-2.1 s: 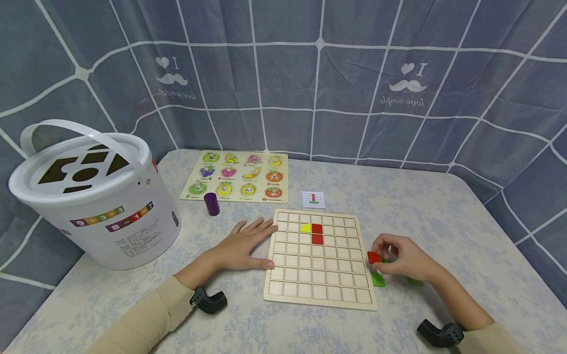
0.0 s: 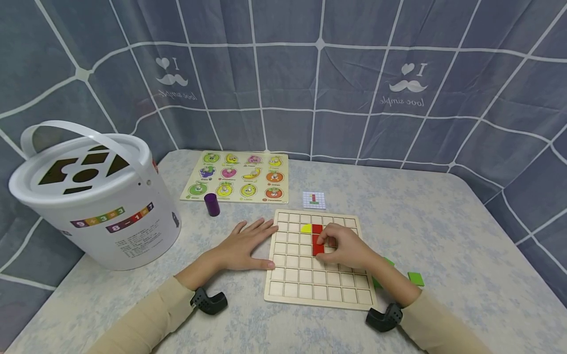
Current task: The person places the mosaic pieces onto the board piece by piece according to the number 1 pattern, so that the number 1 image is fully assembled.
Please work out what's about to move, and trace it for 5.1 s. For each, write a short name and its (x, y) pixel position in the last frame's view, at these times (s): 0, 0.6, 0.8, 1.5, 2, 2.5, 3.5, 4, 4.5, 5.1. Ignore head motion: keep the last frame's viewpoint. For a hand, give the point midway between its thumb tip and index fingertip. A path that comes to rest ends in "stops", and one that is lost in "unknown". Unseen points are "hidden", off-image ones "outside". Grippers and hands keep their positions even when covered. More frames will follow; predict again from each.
right hand: (315, 253) (313, 253) (314, 253) (314, 254) (314, 253) (317, 255) (345, 255) (364, 252) (379, 252) (383, 264)

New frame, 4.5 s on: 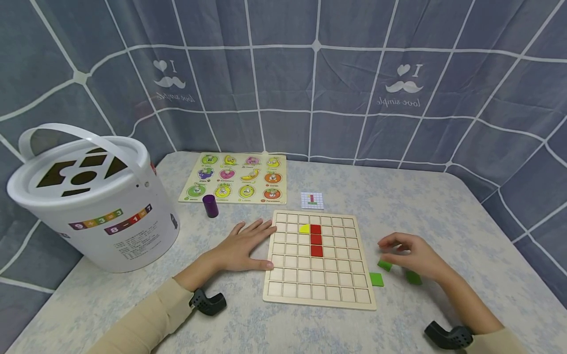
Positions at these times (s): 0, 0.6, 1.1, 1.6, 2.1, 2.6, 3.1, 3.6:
green square tile: (384, 265) (384, 265) (383, 261) (381, 259) (373, 259) (357, 259) (340, 258) (326, 257)
right hand: (377, 252) (381, 263) (381, 265) (379, 261) (371, 263) (354, 262) (337, 262) (323, 261)

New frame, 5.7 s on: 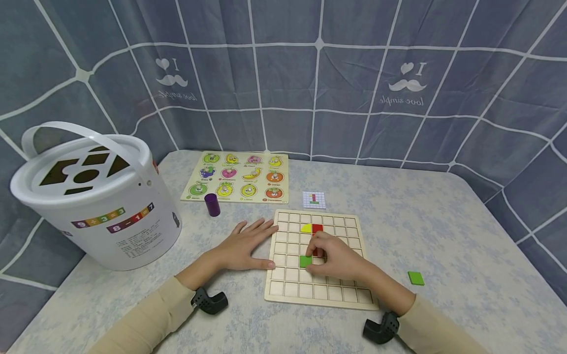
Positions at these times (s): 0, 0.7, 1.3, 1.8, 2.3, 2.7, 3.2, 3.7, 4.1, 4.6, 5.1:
right hand: (304, 265) (304, 265) (307, 265) (322, 263) (347, 261) (365, 260) (388, 258) (404, 266) (411, 275) stops

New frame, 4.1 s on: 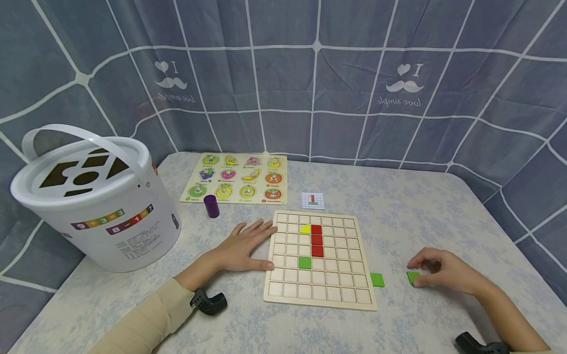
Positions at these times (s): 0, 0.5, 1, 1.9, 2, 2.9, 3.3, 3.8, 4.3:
green square tile: (414, 277) (415, 276) (417, 280) (384, 269) (377, 267) (342, 260) (328, 262) (319, 263) (318, 264)
right hand: (410, 275) (411, 277) (411, 275) (379, 262) (372, 260) (336, 256) (321, 258) (311, 261) (311, 262)

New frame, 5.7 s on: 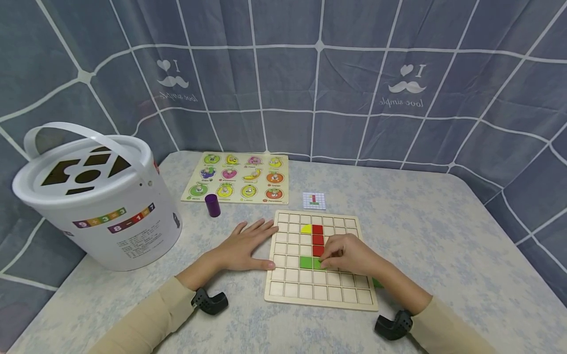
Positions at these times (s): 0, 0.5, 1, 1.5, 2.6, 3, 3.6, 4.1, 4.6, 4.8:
green square tile: (377, 283) (377, 283) (377, 283) (377, 283) (378, 278) (382, 279) (375, 272) (363, 267) (349, 263) (344, 263)
right hand: (317, 267) (335, 267) (360, 263) (375, 268) (375, 281) (375, 274) (369, 267) (358, 262) (343, 259) (338, 258)

